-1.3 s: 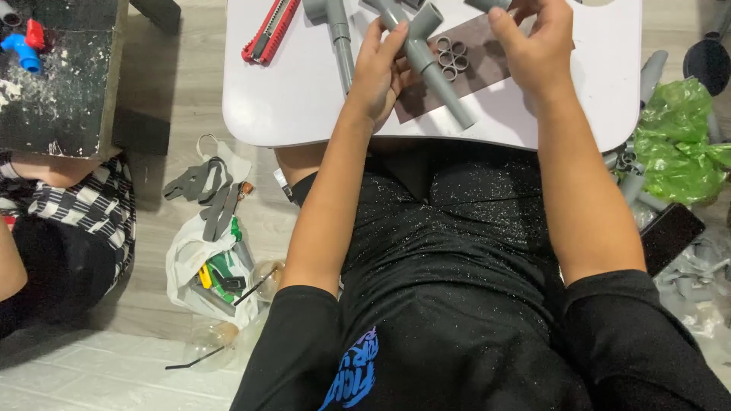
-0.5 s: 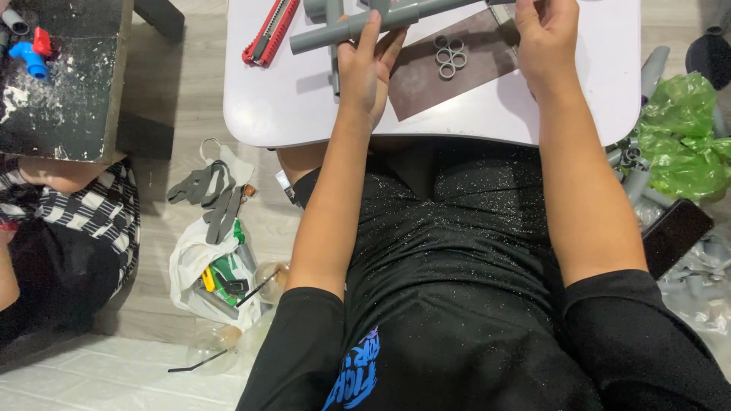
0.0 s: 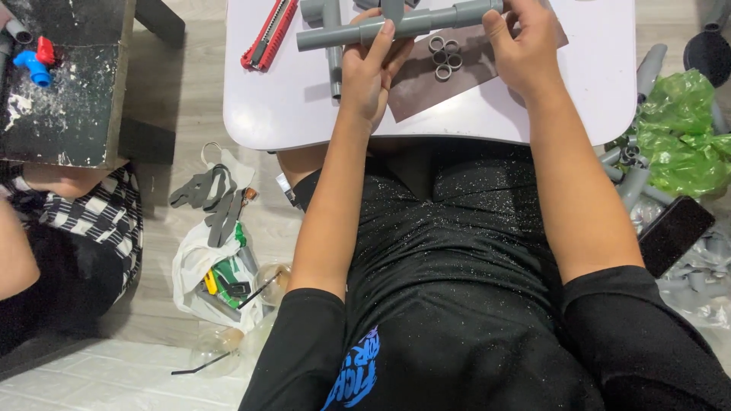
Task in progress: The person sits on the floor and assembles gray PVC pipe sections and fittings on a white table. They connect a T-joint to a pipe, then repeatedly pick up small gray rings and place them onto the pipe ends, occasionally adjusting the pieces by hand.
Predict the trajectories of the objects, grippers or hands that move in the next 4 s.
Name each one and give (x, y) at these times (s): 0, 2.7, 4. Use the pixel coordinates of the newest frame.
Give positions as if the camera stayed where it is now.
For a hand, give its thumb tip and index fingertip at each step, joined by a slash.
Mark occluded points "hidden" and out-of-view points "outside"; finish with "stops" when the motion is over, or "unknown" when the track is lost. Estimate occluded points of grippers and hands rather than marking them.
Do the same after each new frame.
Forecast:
gray PVC pipe with T-joint: (400, 24) outside (400, 7)
left hand: (388, 31)/(383, 13) outside (389, 10)/outside
right hand: (487, 9)/(489, 16) outside outside

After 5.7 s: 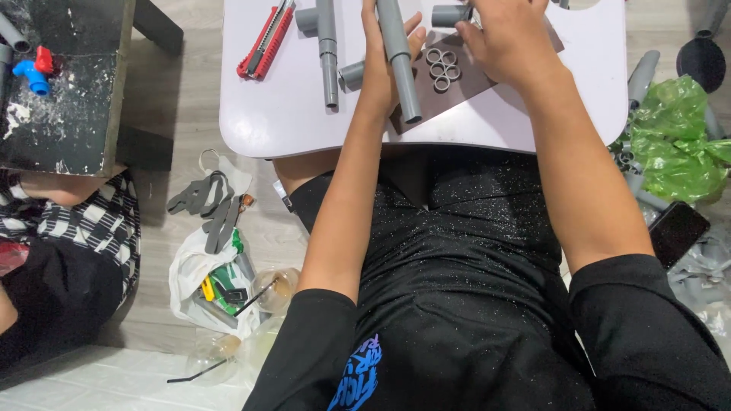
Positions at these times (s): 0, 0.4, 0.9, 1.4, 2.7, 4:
gray PVC pipe with T-joint: (392, 29) (393, 31) (399, 35) (404, 31) (399, 26) (407, 26)
short gray PVC sleeve: hidden (422, 130) (412, 120) (408, 93) (322, 64) (401, 87)
cluster of small gray PVC rings: (442, 69) (442, 69) (442, 69) hidden outside (522, 12)
left hand: (423, 26)/outside (421, 28)/outside (420, 33)/(401, 7) (400, 15)/(409, 40) (404, 43)/(411, 3) (429, 30)/outside

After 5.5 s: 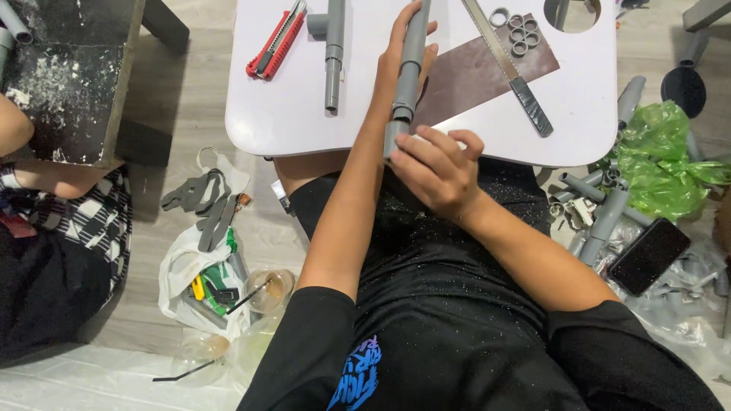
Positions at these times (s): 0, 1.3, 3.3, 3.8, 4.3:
gray PVC pipe with T-joint: (415, 40) (405, 42) (379, 36) (389, 38) (393, 43)
short gray PVC sleeve: (405, 91) (385, 79) (330, 68) (362, 73) (395, 80)
short gray PVC sleeve: (395, 139) (368, 111) (488, 1) stops
left hand: (436, 46)/(420, 6) (427, 44)/(418, 12) (397, 36)/(404, 6) (413, 35)/(401, 1) (424, 35)/(409, 18)
right hand: (391, 154)/(393, 155) (553, 10)/(557, 18) unknown

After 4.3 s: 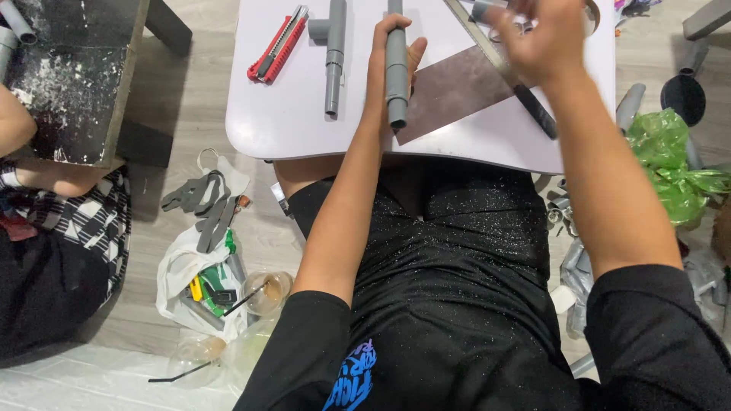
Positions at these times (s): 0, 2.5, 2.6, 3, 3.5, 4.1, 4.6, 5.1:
gray PVC pipe with T-joint: (395, 48) (398, 37) (403, 37) (408, 48) (408, 50) (404, 50) (411, 45) (411, 45)
cluster of small gray PVC rings: (522, 41) (522, 41) (522, 41) (522, 41) (522, 41) (508, 30) (464, 68) (465, 68)
left hand: (426, 40)/(411, 23) (405, 61)/(400, 3) (405, 60)/(405, 4) (399, 72)/(411, 12) (394, 67)/(415, 26) (387, 66)/(411, 32) (392, 66)/(418, 39) (392, 64)/(414, 39)

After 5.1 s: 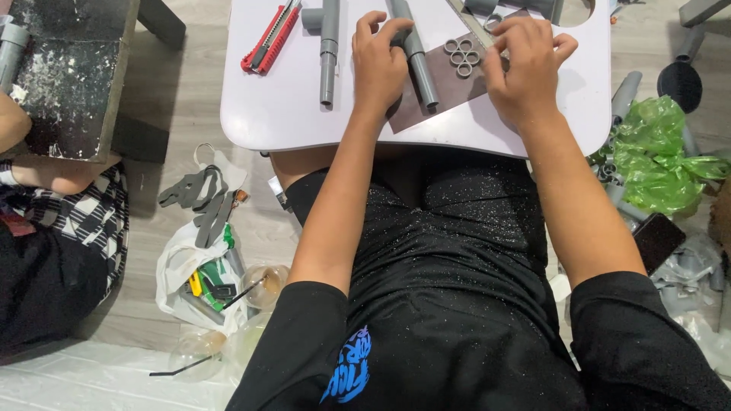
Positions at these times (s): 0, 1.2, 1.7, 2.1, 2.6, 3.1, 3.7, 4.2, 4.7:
cluster of small gray PVC rings: (463, 56) (456, 61) (460, 72) (462, 62) (454, 66) (443, 77) (443, 71) (433, 72) (445, 55)
left hand: (388, 54)/(411, 27) (418, 40)/(412, 27) (417, 41)/(412, 31) (416, 40)/(413, 31) (418, 37)/(421, 25) (408, 24)/(413, 14) stops
right hand: (494, 51)/(498, 55) (449, 70)/(455, 47) (453, 82)/(456, 65) (458, 69)/(462, 55) (450, 78)/(455, 61) (443, 88)/(444, 71) (441, 86)/(449, 73) (427, 87)/(434, 75) (438, 65)/(445, 55)

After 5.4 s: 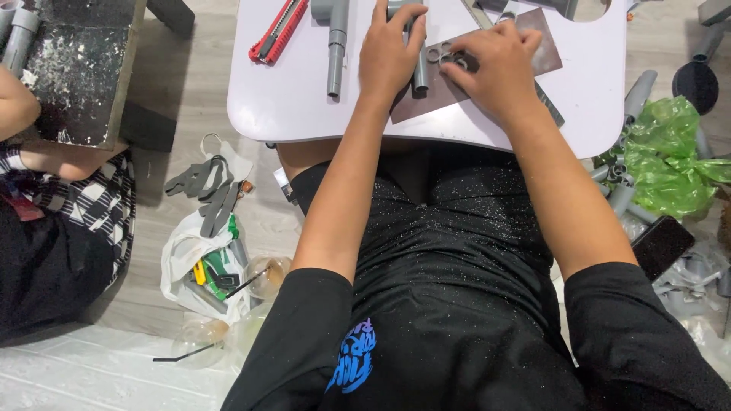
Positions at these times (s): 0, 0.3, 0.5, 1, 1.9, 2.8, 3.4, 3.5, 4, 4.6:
cluster of small gray PVC rings: (448, 56) (448, 63) (462, 48) (456, 69) (448, 66) (460, 52) (453, 65) (454, 55) (460, 56) (451, 60)
right hand: (437, 66)/(447, 50) (438, 75)/(444, 58) (454, 54)/(464, 39) (442, 76)/(451, 62) (436, 77)/(442, 60) (449, 58)/(460, 46) (441, 74)/(441, 60) (443, 58)/(447, 47) (451, 60)/(449, 51) (440, 67)/(437, 59)

